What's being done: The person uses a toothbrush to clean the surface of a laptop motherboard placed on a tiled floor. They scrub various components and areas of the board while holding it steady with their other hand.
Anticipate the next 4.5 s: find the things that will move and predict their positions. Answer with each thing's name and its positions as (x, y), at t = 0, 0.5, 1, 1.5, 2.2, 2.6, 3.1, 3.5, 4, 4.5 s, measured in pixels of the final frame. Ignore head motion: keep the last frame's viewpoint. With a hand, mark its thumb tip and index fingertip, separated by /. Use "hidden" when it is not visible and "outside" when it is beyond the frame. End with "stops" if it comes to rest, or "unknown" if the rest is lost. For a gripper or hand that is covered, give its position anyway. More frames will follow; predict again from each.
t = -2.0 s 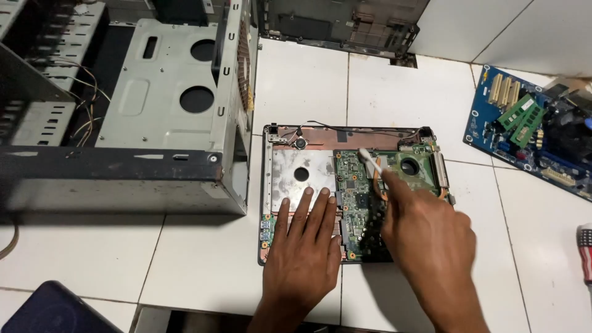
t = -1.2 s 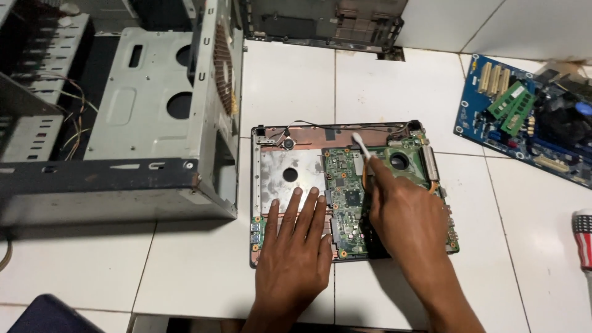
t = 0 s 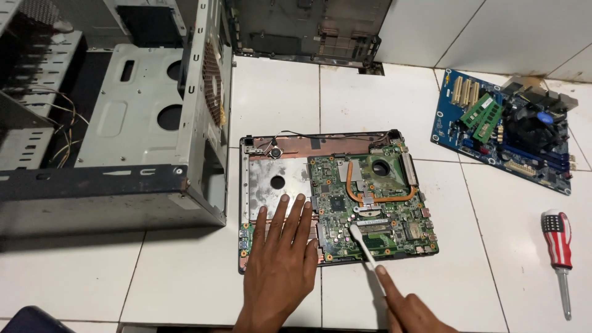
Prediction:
white and purple toothbrush: (367, 253) (364, 248) (354, 248) (355, 238) (330, 229) (326, 216) (323, 215) (326, 196) (333, 197) (343, 160)
right hand: (384, 323)/(382, 273) (386, 303)/(380, 259) (382, 304)/(372, 261) (375, 293)/(364, 248) (343, 272)/(341, 242) (329, 264)/(334, 227) (327, 264)/(331, 228) (331, 245)/(333, 206) (343, 247)/(339, 208) (350, 192)/(347, 169)

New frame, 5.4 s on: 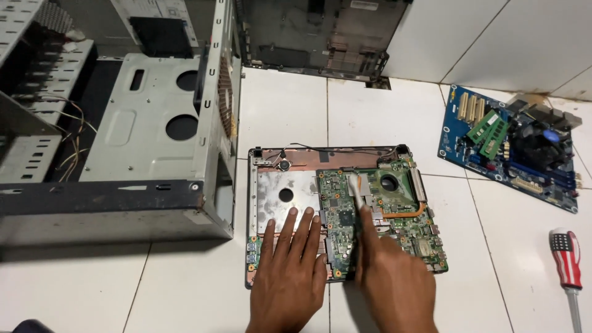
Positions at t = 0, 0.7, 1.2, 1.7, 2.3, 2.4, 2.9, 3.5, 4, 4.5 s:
white and purple toothbrush: (359, 197) (380, 275) (372, 273) (365, 289) (377, 279) (409, 267) (367, 267) (351, 255) (333, 231) (334, 209)
right hand: (357, 244)/(359, 207) outside/(404, 284) outside/(387, 293) outside/(385, 297) (428, 313)/(404, 282) (452, 305)/(425, 272) (405, 309)/(385, 270) (369, 301)/(358, 261) (333, 280)/(339, 241) (334, 256)/(337, 216)

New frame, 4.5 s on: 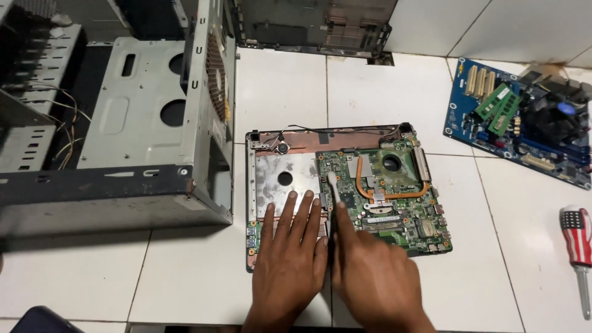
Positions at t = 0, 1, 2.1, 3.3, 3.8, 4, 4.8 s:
white and purple toothbrush: (336, 192) (348, 170) (433, 233) (380, 222) (385, 227) (378, 223) (384, 178)
right hand: (336, 239)/(339, 199) (350, 210)/(348, 177) (486, 281)/(453, 243) (429, 251)/(400, 225) (432, 261)/(403, 239) (426, 263)/(396, 230) (416, 228)/(399, 190)

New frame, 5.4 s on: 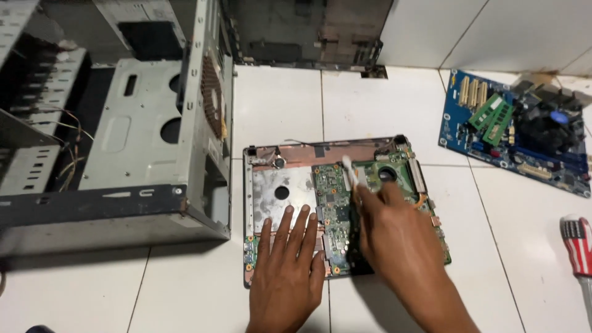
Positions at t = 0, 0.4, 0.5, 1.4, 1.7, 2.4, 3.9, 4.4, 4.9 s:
white and purple toothbrush: (352, 175) (344, 192) (345, 176) (369, 241) (384, 262) hidden (361, 245) (353, 252) (353, 229)
right hand: (363, 216)/(357, 190) (360, 224)/(355, 196) (362, 220)/(353, 190) (380, 275)/(384, 247) (378, 293)/(383, 261) unknown

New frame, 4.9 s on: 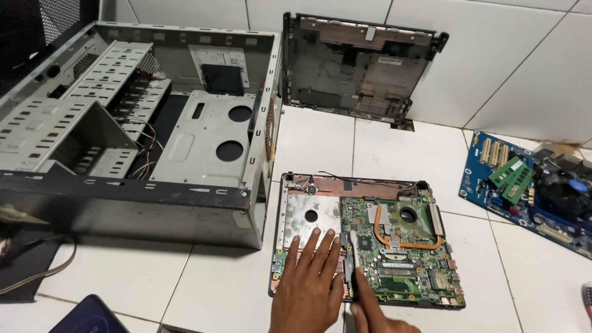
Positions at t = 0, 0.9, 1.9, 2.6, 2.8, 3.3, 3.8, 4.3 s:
white and purple toothbrush: (371, 261) (376, 206) (362, 224) (373, 275) (429, 277) (422, 269) (440, 272) (433, 273)

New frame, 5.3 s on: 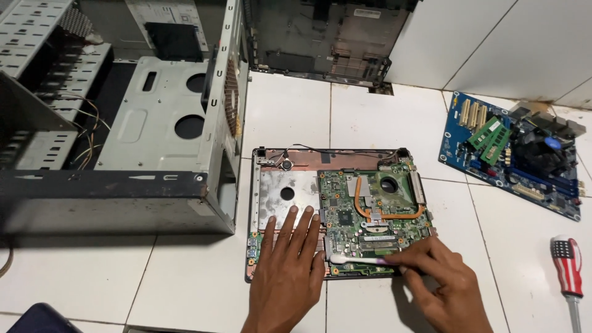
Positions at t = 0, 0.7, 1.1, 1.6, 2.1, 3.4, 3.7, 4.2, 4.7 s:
white and purple toothbrush: (364, 260) (367, 278) (377, 282) (377, 281) (454, 287) (415, 265) (410, 250) (427, 233) (449, 243)
right hand: (403, 263)/(385, 254) (406, 294)/(387, 280) (428, 302)/(406, 283) (415, 299)/(402, 286) (484, 304)/(479, 291) (432, 313)/(421, 281) (443, 304)/(429, 268) (466, 247)/(455, 232) (494, 251)/(479, 238)

